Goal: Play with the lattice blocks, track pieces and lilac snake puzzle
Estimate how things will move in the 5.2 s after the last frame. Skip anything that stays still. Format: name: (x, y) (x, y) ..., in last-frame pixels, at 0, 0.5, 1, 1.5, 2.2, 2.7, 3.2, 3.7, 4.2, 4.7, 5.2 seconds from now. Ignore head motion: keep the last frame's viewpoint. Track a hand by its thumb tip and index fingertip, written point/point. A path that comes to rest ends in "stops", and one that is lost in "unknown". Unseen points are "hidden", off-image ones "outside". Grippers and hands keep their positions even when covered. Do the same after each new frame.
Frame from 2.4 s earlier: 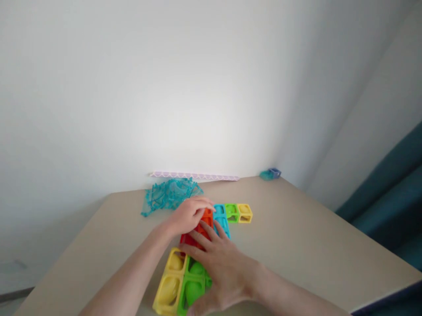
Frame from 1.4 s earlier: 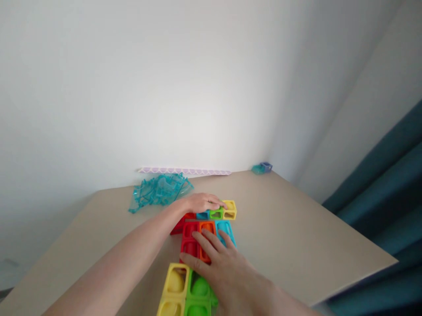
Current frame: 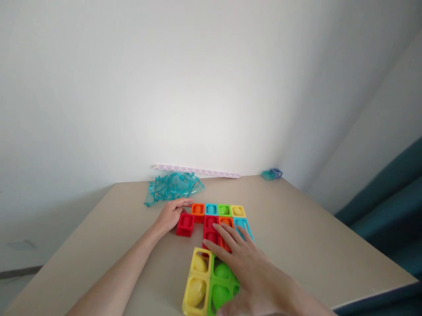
red lattice block: (186, 225) (182, 222) (177, 217) (171, 218) stops
red lattice block: (210, 239) (210, 239) (210, 239) (210, 239) (210, 239) (210, 239) (210, 239) (210, 239) (210, 239) (209, 245) (207, 251)
green and yellow lattice block pair: hidden hidden hidden (245, 278) (261, 282) (166, 237) (167, 241) (174, 241) stops
yellow and green lattice block pair: (212, 264) (212, 264) (212, 264) (212, 264) (212, 264) (212, 264) (212, 264) (212, 264) (205, 281) (271, 267) (262, 261)
yellow and green lattice block pair: (208, 295) (208, 295) (208, 295) (208, 295) (208, 295) (208, 295) (208, 295) (208, 295) outside (292, 298) (280, 286)
left hand: (185, 207)/(194, 201) (182, 223)/(193, 208) (184, 215)/(188, 214) (171, 214)/(185, 205) (223, 264)/(240, 245) (161, 201)/(172, 205) (186, 211)/(193, 212) (199, 246)/(210, 231) (203, 253)/(212, 244) (238, 281)/(244, 257) (240, 259)/(247, 243)

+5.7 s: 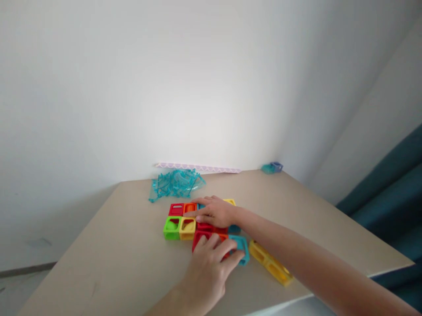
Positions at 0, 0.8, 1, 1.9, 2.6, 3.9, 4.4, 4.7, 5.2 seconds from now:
red lattice block: (200, 242) (193, 240) (193, 238) (155, 244) (168, 246) hidden hidden (144, 245) (144, 245)
orange and blue lattice block pair: (229, 248) (224, 261) (224, 262) (187, 250) (183, 243) stops
yellow and green lattice block pair: (261, 251) (261, 251) (261, 251) (261, 251) (261, 251) (242, 252) (226, 231) (213, 234) (215, 234)
yellow and green lattice block pair: (282, 271) (282, 271) (282, 271) (282, 271) (282, 271) (262, 273) (229, 252) (220, 257) (220, 259)
left hand: (228, 260)/(243, 253) (219, 273)/(236, 272) (221, 274)/(237, 274) (181, 257)/(198, 255) (178, 237)/(171, 215) (195, 245)/(196, 216) (192, 235)/(196, 216) (192, 237)/(198, 217) (195, 244)/(206, 232)
right hand: (197, 219)/(185, 214) (196, 225)/(177, 224) (198, 226)/(174, 225) (196, 222)/(176, 213) (203, 190)/(200, 188) (253, 284)/(247, 243) (232, 259)/(227, 234) (228, 267)/(217, 235) (226, 270)/(229, 256)

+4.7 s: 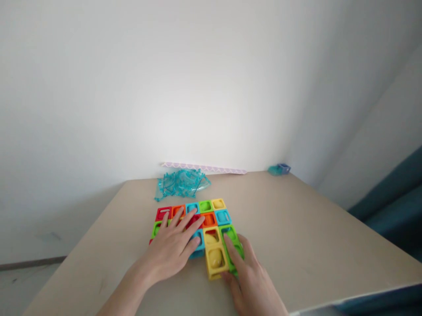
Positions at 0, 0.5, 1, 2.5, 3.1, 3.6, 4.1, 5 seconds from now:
yellow and green lattice block pair: (226, 260) (226, 261) (225, 259) (187, 273) (189, 272) (189, 272) (189, 272) (193, 272)
left hand: (198, 238)/(204, 218) (201, 246)/(213, 233) unknown
right hand: (235, 271)/(224, 237) (233, 274)/(236, 259) (236, 266)/(240, 246) (208, 275)/(205, 275) (227, 200)/(225, 204) (224, 200)/(219, 202) (220, 200)/(216, 198) (218, 202)/(215, 202)

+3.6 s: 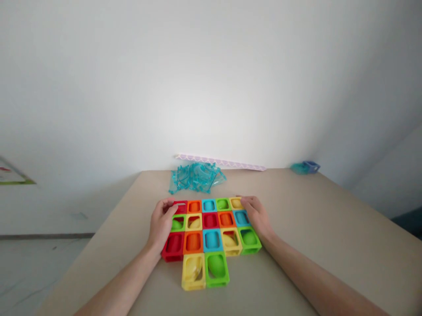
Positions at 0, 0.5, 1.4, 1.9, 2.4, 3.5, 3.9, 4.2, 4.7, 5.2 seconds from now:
red lattice block: (180, 207) (180, 207) (180, 207) (180, 207) (177, 209) (165, 212) (142, 214) (126, 215) (105, 190) (134, 170)
red lattice block: (173, 246) (173, 246) (173, 246) (173, 246) (170, 251) (147, 256) (118, 261) (91, 267) (77, 218) (117, 187)
red lattice block: (210, 220) (210, 220) (210, 220) (210, 220) (207, 220) (192, 227) (168, 228) (155, 229) (128, 196) (149, 176)
orange-blue-green-yellow lattice block row: (216, 205) (216, 205) (216, 205) (216, 205) (213, 205) (202, 212) (180, 212) (167, 211) (138, 185) (159, 169)
green and yellow lattice block pair: (186, 222) (186, 222) (186, 222) (186, 222) (183, 225) (166, 229) (141, 232) (123, 235) (101, 199) (132, 177)
orange and blue lattice block pair: (233, 219) (233, 219) (233, 219) (233, 219) (231, 219) (218, 229) (195, 227) (181, 227) (148, 193) (166, 176)
orange and blue lattice block pair: (203, 241) (203, 241) (203, 241) (203, 241) (200, 241) (179, 249) (153, 251) (138, 253) hidden hidden
yellow and green lattice block pair: (240, 241) (240, 241) (240, 241) (240, 241) (238, 241) (220, 255) (194, 253) (177, 254) (143, 210) (163, 187)
yellow and green lattice block pair: (205, 270) (205, 270) (210, 273) (205, 273) (201, 271) (175, 281) (146, 287) (140, 278) (114, 232) (140, 201)
left hand: (177, 204)/(175, 201) (190, 259)/(203, 226) (192, 270)/(198, 267) (194, 268)/(190, 270) (177, 204)/(179, 199) (169, 209)/(173, 199) (149, 210)/(153, 208) (161, 267)/(162, 234) (134, 212)/(135, 197) (156, 188)/(156, 177)
right hand: (242, 198)/(236, 199) (238, 199)/(233, 196) (236, 201)/(232, 199) (236, 201)/(232, 198) (237, 207)/(243, 222) (228, 212)/(242, 224) (220, 229)/(219, 234) (218, 227)/(215, 231) stops

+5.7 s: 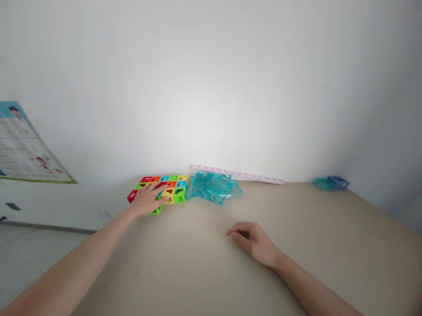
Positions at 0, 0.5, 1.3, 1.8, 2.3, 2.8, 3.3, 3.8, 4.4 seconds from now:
red lattice block: (146, 180) (125, 204) (183, 229) (183, 230) (183, 223) (182, 209) (190, 215) (192, 220) (188, 223)
red lattice block: (133, 196) (105, 235) (171, 278) (171, 278) (171, 278) (163, 283) (162, 274) (213, 220) (210, 225)
red lattice block: (161, 185) (148, 211) (213, 255) stops
orange-blue-green-yellow lattice block row: (169, 178) (157, 199) (223, 232) stops
green and yellow lattice block pair: (145, 186) (124, 216) (183, 254) stops
orange and blue lattice block pair: (177, 184) (168, 207) (244, 258) stops
orange and blue lattice block pair: hidden (136, 229) (203, 281) stops
yellow and green lattice block pair: (173, 196) (165, 225) (248, 289) stops
yellow and green lattice block pair: (152, 210) (138, 251) outside stops
left hand: (169, 196)/(167, 185) (155, 229)/(154, 213) (186, 204)/(189, 207) (193, 224)/(184, 226) (192, 223)/(187, 217) (187, 206)/(188, 195) (195, 215)/(197, 199) (201, 232)/(203, 205) (198, 226)/(201, 207)
right hand: (232, 233)/(228, 238) (233, 233)/(227, 238) (241, 226)/(238, 229) (241, 225)/(236, 230) (227, 230)/(218, 225) (159, 292)/(166, 283) (168, 250)/(177, 256) (220, 213)/(214, 214) (219, 230)/(205, 216)

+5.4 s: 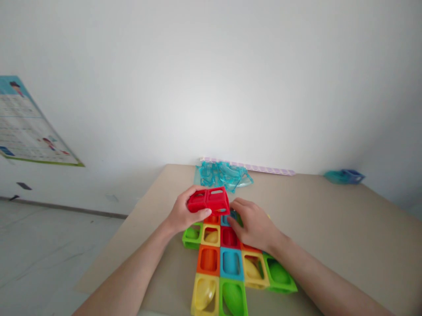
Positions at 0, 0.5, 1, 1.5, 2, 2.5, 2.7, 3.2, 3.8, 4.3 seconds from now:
red lattice block: (198, 202) (202, 208) (209, 220) (207, 222) (203, 218) (200, 208) (201, 211) (198, 207) stops
red lattice block: (218, 201) (222, 209) (228, 225) (228, 227) (223, 221) (218, 208) (220, 211) (217, 205) stops
red lattice block: (230, 237) (230, 237) (230, 237) (230, 237) (230, 237) (232, 239) (232, 239) (231, 232) (237, 198) (237, 203)
left hand: (211, 211)/(208, 194) (214, 218)/(212, 201) (216, 235)/(217, 213) (215, 238)/(219, 216) (213, 233)/(215, 213) (211, 218)/(208, 201) (213, 220)/(211, 203) (210, 213)/(206, 198) (210, 214)/(206, 192) (209, 218)/(208, 194)
right hand: (232, 216)/(228, 215) (236, 212)/(227, 210) (237, 211)/(227, 205) (238, 212)/(227, 208) (239, 213)/(231, 215) (226, 244)/(234, 239) (226, 243)/(231, 238) (225, 230)/(235, 228) (233, 205)/(243, 209) (235, 214)/(248, 216)

